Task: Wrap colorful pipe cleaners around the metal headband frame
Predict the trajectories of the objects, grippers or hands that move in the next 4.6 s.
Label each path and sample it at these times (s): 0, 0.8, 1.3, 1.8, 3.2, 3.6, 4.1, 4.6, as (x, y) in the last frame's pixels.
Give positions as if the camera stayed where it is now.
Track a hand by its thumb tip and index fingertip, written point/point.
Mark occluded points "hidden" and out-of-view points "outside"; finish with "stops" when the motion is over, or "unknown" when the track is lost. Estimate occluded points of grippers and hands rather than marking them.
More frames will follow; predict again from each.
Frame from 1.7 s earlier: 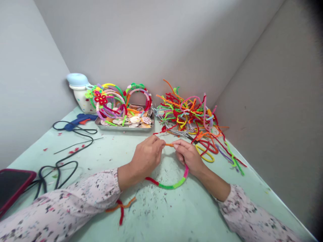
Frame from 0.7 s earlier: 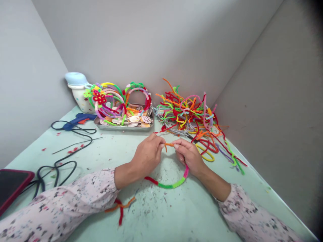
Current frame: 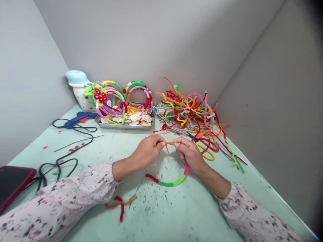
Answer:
left hand: (164, 143)/(165, 147) (164, 146)/(163, 148) (166, 147)/(165, 144) (165, 144)/(164, 144) (168, 141)/(162, 148) (167, 144)/(162, 149) (167, 145)/(163, 150) (160, 135)/(159, 139)

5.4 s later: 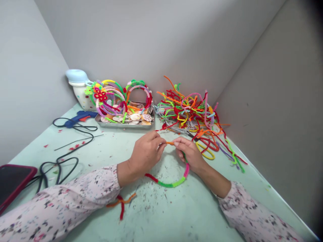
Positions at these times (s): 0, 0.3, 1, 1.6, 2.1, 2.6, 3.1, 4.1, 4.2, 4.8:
left hand: (165, 144)/(166, 144) (164, 144)/(166, 144) (165, 143)/(167, 144) (165, 144)/(165, 147) (165, 144)/(166, 148) (166, 147)/(162, 152) (168, 145)/(163, 151) (167, 149)/(163, 153) (167, 149)/(164, 152) (162, 148)/(165, 143)

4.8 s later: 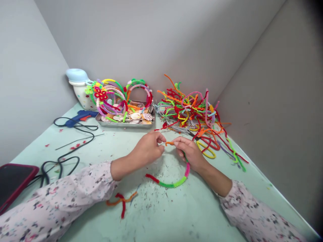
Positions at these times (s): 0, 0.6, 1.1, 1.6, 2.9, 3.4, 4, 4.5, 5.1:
left hand: (162, 147)/(165, 142) (165, 145)/(165, 146) (168, 145)/(164, 148) (171, 143)/(165, 146) (168, 143)/(164, 148) (165, 136)/(162, 139) (166, 144)/(167, 143) (166, 143)/(166, 145) (168, 143)/(166, 146)

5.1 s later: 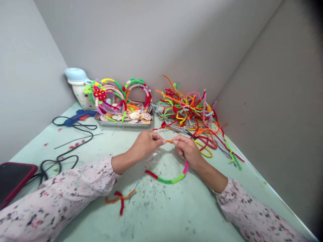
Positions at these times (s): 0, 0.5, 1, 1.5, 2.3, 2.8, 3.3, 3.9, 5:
headband wrapped in colorful pipe cleaners: (186, 168) (186, 168) (187, 167) (186, 167) (186, 167) (187, 167) (187, 167) (188, 167) (183, 142)
left hand: (167, 141)/(164, 144) (168, 144)/(163, 147) (164, 145)/(165, 142) (164, 142)/(163, 142) (169, 140)/(164, 145) (167, 142)/(166, 143) (164, 138)/(163, 142) (165, 141)/(164, 144) (164, 134)/(159, 139)
right hand: (175, 141)/(173, 142) (173, 142)/(172, 144) (175, 140)/(174, 142) (175, 140)/(173, 143) (175, 141)/(173, 143) (176, 141)/(173, 143) (175, 141)/(173, 143) (175, 140)/(173, 143) (177, 135)/(174, 136)

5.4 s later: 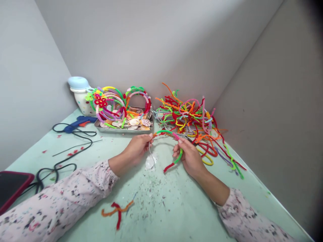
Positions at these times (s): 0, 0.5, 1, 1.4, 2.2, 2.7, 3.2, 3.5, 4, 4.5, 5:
left hand: (155, 135)/(154, 139) (158, 138)/(156, 142) (160, 142)/(164, 139) (163, 145)/(166, 141) (164, 145)/(164, 139) (163, 145)/(160, 138) (164, 146)/(160, 139) (165, 144)/(162, 145) (164, 146)/(164, 149) (164, 147)/(164, 149) (163, 145)/(161, 148)
right hand: (179, 140)/(176, 141) (180, 140)/(178, 143) (182, 139)/(182, 144) (180, 140)/(180, 136) (167, 155)/(168, 160) (168, 156)/(162, 153) (167, 157)/(162, 154) (170, 154)/(166, 152) (167, 156)/(162, 154) (166, 156)/(162, 155) (167, 156)/(164, 157)

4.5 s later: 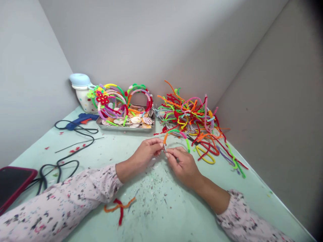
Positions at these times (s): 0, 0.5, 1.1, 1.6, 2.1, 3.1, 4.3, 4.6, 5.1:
headband wrapped in colorful pipe cleaners: (183, 135) (180, 137) (186, 136) (178, 136) (179, 134) (172, 127) (169, 143) stops
loose orange pipe cleaner: (201, 136) (201, 136) (201, 136) (201, 136) (201, 136) (201, 136) (201, 136) (203, 137) (222, 125)
left hand: (166, 146)/(165, 147) (165, 143)/(163, 147) (166, 146)/(160, 152) (164, 145)/(160, 151) (161, 143)/(158, 148) (158, 140)/(156, 143) (158, 136)/(158, 141) (156, 133)/(158, 139) (157, 138)/(158, 139)
right hand: (168, 155)/(164, 154) (169, 154)/(166, 155) (166, 158)/(165, 161) (168, 155)/(166, 154) (184, 141)/(184, 138) (188, 138)/(184, 134) (210, 133)/(206, 130) (210, 137)/(207, 132) (221, 126)/(215, 124)

